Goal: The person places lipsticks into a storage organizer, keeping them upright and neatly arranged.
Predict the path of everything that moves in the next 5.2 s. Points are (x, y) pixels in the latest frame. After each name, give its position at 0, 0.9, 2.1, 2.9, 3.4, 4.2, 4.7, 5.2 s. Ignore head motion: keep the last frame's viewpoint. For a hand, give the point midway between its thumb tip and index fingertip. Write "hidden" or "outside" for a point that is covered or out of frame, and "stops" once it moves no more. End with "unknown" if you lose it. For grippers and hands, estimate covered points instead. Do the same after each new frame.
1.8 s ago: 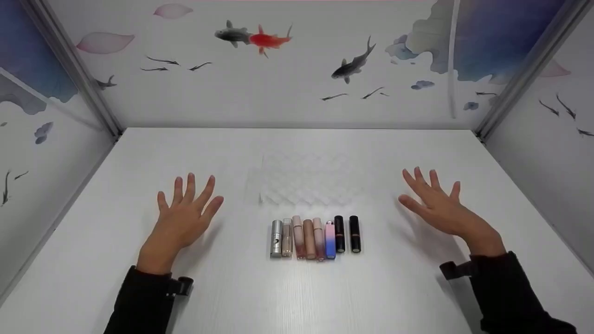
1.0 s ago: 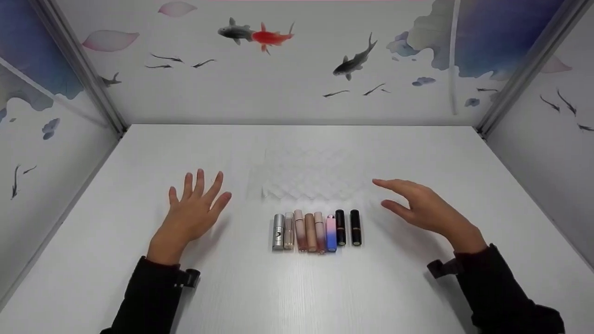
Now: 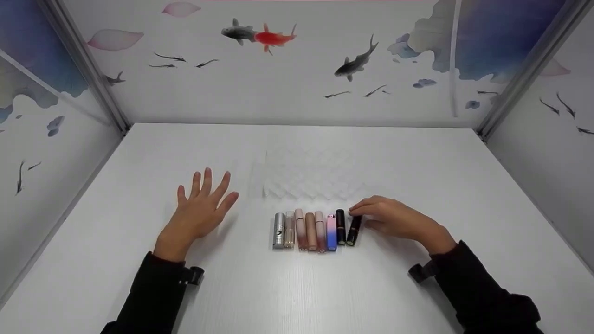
black lipstick with gold band: (355, 229) (362, 227) (336, 168) (323, 174) (319, 172) (320, 172) (323, 174) (331, 179)
right hand: (362, 220) (374, 224) (351, 175) (337, 179) (337, 178) (337, 174) stops

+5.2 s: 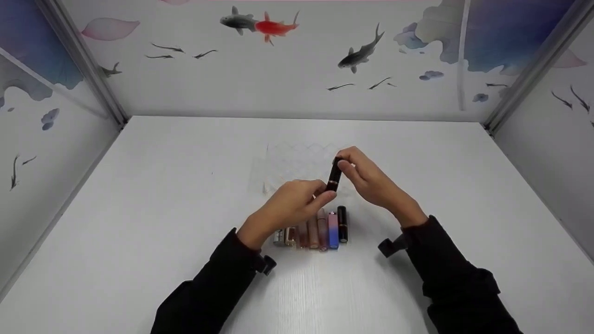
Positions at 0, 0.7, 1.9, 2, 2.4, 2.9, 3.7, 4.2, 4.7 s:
black lipstick with gold band: (334, 175) (332, 182) (358, 149) (361, 146) (367, 144) (374, 141) (369, 153) (365, 163) (364, 167)
left hand: (334, 199) (334, 206) (280, 147) (273, 146) (270, 156) (272, 162) stops
right hand: (342, 167) (333, 170) (367, 138) (370, 136) (376, 134) (380, 134) (374, 145) (370, 154) (369, 159)

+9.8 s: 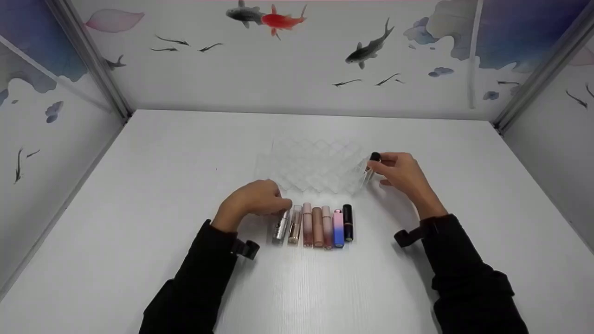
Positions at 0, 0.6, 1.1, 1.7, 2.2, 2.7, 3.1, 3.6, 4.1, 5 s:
silver lipstick: (281, 225) (291, 200) (301, 180) (305, 163) (306, 162) (306, 160) (309, 162) (314, 165) (317, 168) (313, 173)
left hand: (282, 209) (296, 188) (300, 168) (300, 155) (301, 155) (300, 154) (302, 154) (308, 157) (312, 159) (314, 161)
right hand: (375, 162) (374, 162) (375, 162) (374, 162) (374, 162) (379, 144) (353, 151) (332, 173) (327, 184) (323, 197)

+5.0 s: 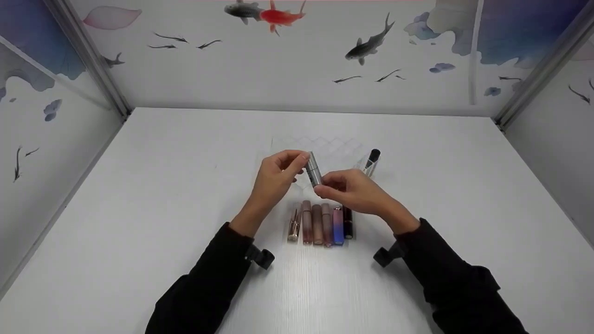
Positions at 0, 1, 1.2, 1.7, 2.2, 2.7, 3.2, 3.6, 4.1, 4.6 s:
silver lipstick: (313, 171) (313, 177) (314, 177) (313, 178) (309, 174) (308, 173) (296, 163) (294, 161) (281, 146) (275, 146)
left hand: (314, 159) (320, 163) (320, 163) (321, 165) (317, 160) (315, 158) (303, 150) (300, 148) (286, 138) (280, 140)
right hand: (322, 194) (320, 203) (321, 204) (321, 204) (342, 165) (378, 145) (373, 156) stops

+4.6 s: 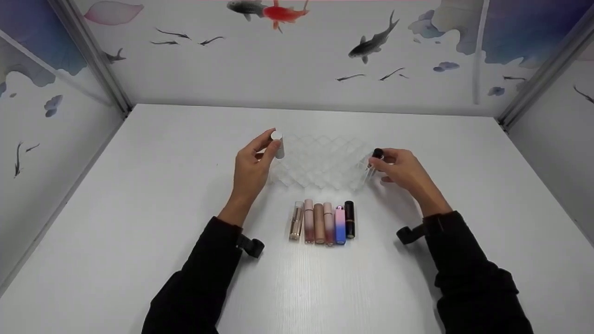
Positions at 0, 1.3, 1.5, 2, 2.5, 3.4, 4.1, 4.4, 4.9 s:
silver lipstick: (278, 145) (280, 158) (281, 159) (281, 162) stops
left hand: (282, 138) (286, 151) (286, 152) (287, 156) (281, 151) unknown
right hand: (376, 158) (375, 158) (375, 158) (376, 158) (375, 158) (375, 158) (376, 155) (377, 155) (358, 171)

